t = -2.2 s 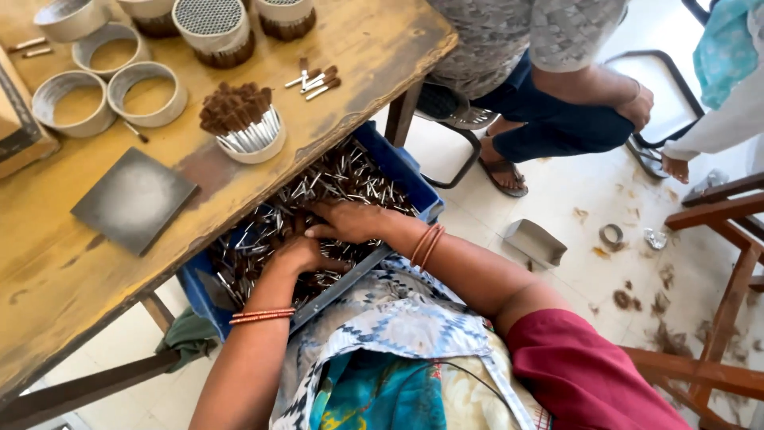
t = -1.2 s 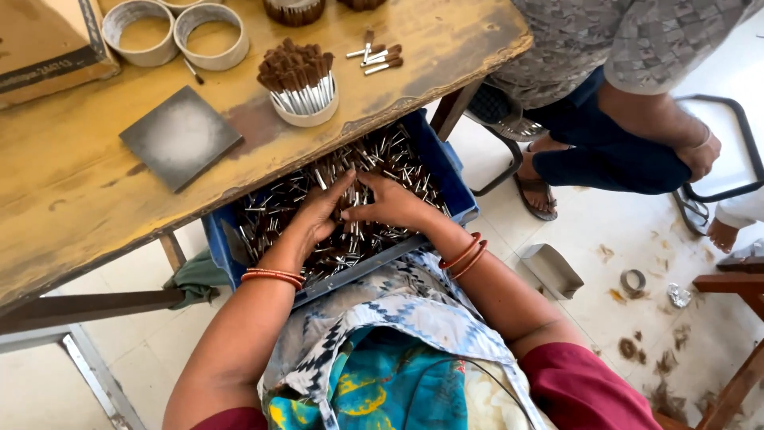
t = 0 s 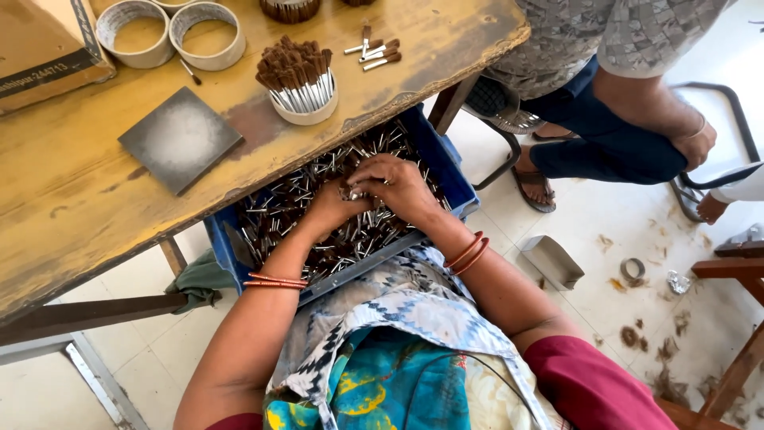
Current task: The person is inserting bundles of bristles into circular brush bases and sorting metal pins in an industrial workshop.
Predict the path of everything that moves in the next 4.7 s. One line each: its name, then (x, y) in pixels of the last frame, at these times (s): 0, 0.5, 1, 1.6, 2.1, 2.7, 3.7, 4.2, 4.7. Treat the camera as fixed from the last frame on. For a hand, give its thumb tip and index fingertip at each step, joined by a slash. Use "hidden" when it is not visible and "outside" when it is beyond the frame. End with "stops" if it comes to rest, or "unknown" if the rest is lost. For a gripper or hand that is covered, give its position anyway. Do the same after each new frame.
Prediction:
bundle of small brown brush heads with metal ferrules: (352, 190) (347, 176) (350, 187) (340, 188) (353, 180) (346, 189) (341, 192) (336, 187) (343, 191)
left hand: (371, 207)/(370, 185) (359, 175)/(360, 170) (367, 180)/(371, 172) (363, 197)/(361, 180) (371, 191)/(361, 166) (357, 175)/(360, 169) (358, 183)/(358, 175) (340, 169)/(343, 169) (355, 180)/(359, 172)
right hand: (359, 195)/(350, 181) (359, 183)/(358, 164) (381, 165)/(372, 157) (356, 201)/(338, 195) (371, 165)/(368, 152) (374, 174)/(362, 167) (370, 185)/(362, 175) (357, 218)/(323, 211) (353, 216)/(351, 193)

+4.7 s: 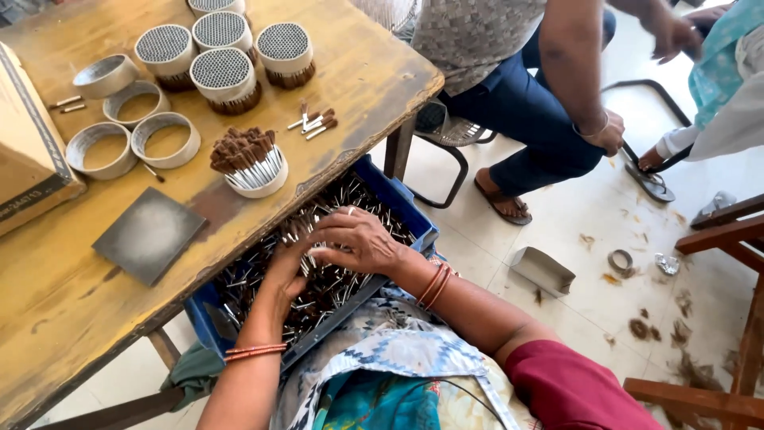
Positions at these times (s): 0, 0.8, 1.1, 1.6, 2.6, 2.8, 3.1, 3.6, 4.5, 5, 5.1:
bundle of small brown brush heads with metal ferrules: (306, 245) (315, 251) (314, 250) (314, 250) (315, 255) (313, 244) (319, 258) (316, 248) (322, 244) (309, 247) (318, 240)
left hand: (317, 232)/(321, 222) (325, 247)/(322, 236) (329, 255)/(326, 241) (316, 236)/(315, 227) (321, 236)/(323, 233) (329, 254)/(326, 237) (327, 247)/(326, 236) (331, 260)/(333, 248) (338, 252)/(331, 237) (321, 234)/(318, 223) (331, 246)/(325, 230)
right hand: (317, 267)/(311, 246) (328, 244)/(318, 235) (327, 251)/(313, 239) (328, 246)/(329, 235) (327, 250)/(318, 239) (326, 246)/(317, 226) (339, 254)/(323, 241) (324, 284)/(306, 237) (328, 250)/(315, 240) (324, 245)/(319, 232) (323, 244)/(316, 228)

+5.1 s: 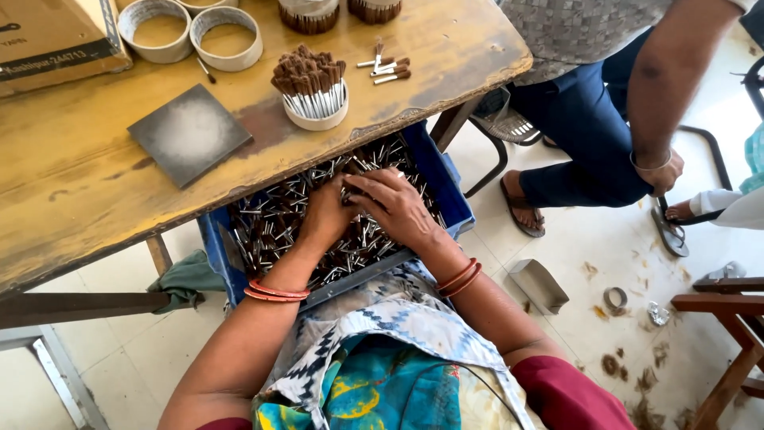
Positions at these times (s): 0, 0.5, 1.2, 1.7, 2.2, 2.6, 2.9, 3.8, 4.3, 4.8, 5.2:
bundle of small brown brush heads with metal ferrules: (350, 191) (348, 192) (349, 187) (340, 202) (350, 214) (333, 213) (321, 208) (333, 203) (340, 198) (335, 206) (343, 205)
left hand: (358, 201)/(356, 183) (356, 178)/(361, 172) (355, 204)/(353, 186) (343, 207)/(346, 195) (347, 197)/(346, 187) (325, 192)/(325, 188) (311, 186)/(316, 187) (342, 209)/(343, 195) (349, 208)/(348, 192) (341, 201)/(344, 189) (351, 221)/(353, 211)
right hand: (358, 196)/(354, 177) (370, 186)/(370, 174) (365, 200)/(360, 187) (358, 222)/(347, 204) (357, 227)/(356, 193) (354, 246)/(342, 215) (355, 242)/(336, 222) (348, 248)/(340, 197) (359, 225)/(349, 203) (360, 217)/(353, 201) (359, 204)/(362, 178)

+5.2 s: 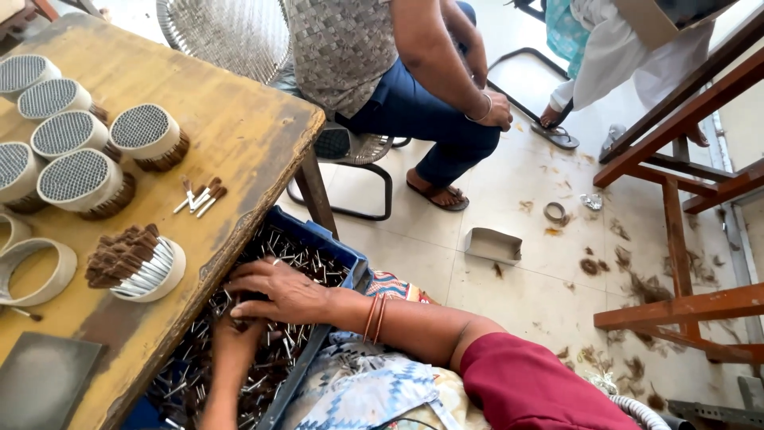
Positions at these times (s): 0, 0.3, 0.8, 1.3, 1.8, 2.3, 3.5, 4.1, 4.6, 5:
bundle of small brown brush heads with metal ferrules: (239, 317) (241, 314) (242, 325) (243, 324) (255, 322) (235, 318) (241, 305) (236, 307) (224, 317) (236, 301)
left hand: (264, 319)/(262, 309) (264, 314)/(261, 303) (234, 310)/(235, 298) (264, 323)/(259, 309) (276, 318)/(272, 311) (260, 318)/(246, 304) (269, 304)/(251, 290) (264, 290)/(263, 279) (234, 297)/(240, 287) (261, 302)/(249, 289)
right hand: (238, 315)/(230, 290) (240, 295)/(235, 292) (241, 314)/(223, 306) (257, 354)/(219, 313) (419, 182)/(404, 180) (251, 316)/(246, 309) (256, 308)/(232, 303) (249, 320)/(227, 321) (239, 322)/(220, 318) (242, 322)/(225, 310)

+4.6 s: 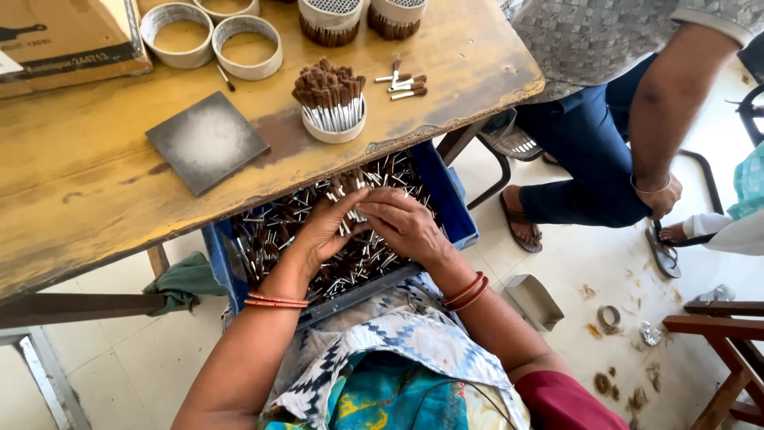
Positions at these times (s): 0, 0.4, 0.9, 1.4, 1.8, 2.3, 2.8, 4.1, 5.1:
bundle of small brown brush heads with metal ferrules: (350, 203) (360, 197) (357, 194) (358, 191) (348, 195) (365, 199) (375, 201) (362, 191) (359, 213)
left hand: (362, 193)/(366, 187) (368, 211)/(365, 193) (367, 205)/(368, 196) (362, 203)/(367, 192) (366, 187)/(369, 177) (383, 204)/(387, 189) (382, 221)/(381, 167) (376, 214)/(371, 194) (374, 208)/(378, 189)
right hand: (369, 217)/(361, 203) (365, 218)/(362, 199) (369, 219)/(359, 204) (365, 226)/(354, 211) (369, 212)/(365, 196) (394, 181)/(387, 183) (379, 188)/(376, 185) (371, 197)/(370, 177) (354, 238)/(348, 174)

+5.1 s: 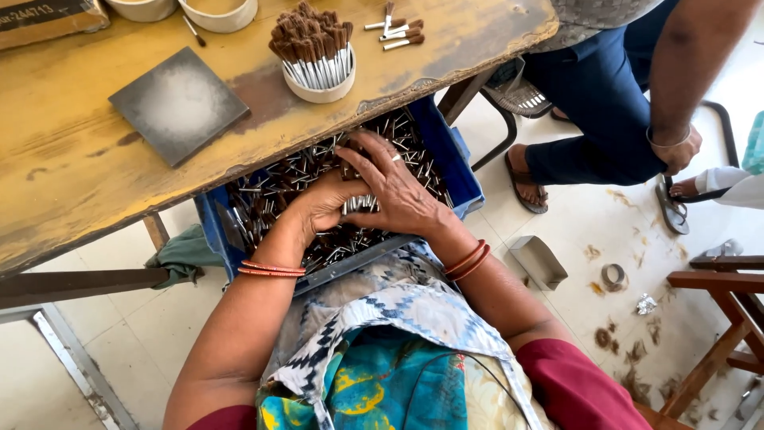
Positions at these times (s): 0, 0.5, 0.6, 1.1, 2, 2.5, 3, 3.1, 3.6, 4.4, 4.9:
bundle of small brown brush heads with metal ferrules: (355, 191) (354, 191) (350, 191) (343, 174) (339, 169) (352, 183) (353, 183) (352, 182) (374, 181) (355, 163) (345, 157)
left hand: (371, 185)/(375, 164) (374, 195)/(380, 170) (373, 189)/(377, 166) (343, 155)/(351, 149) (349, 159)/(347, 149) (371, 190)/(373, 168) (375, 190)/(377, 165) (374, 189)/(373, 163) (387, 200)/(376, 134) (374, 170)/(371, 157) (370, 169)/(364, 155)
right hand: (349, 218)/(339, 150) (348, 221)/(333, 155) (349, 215)/(334, 157) (353, 208)/(344, 201) (370, 183)/(367, 170) (346, 217)/(336, 154) (347, 211)/(338, 147) (346, 217)/(333, 156) (376, 159)/(374, 152) (381, 167)/(378, 149) (378, 184)/(377, 169)

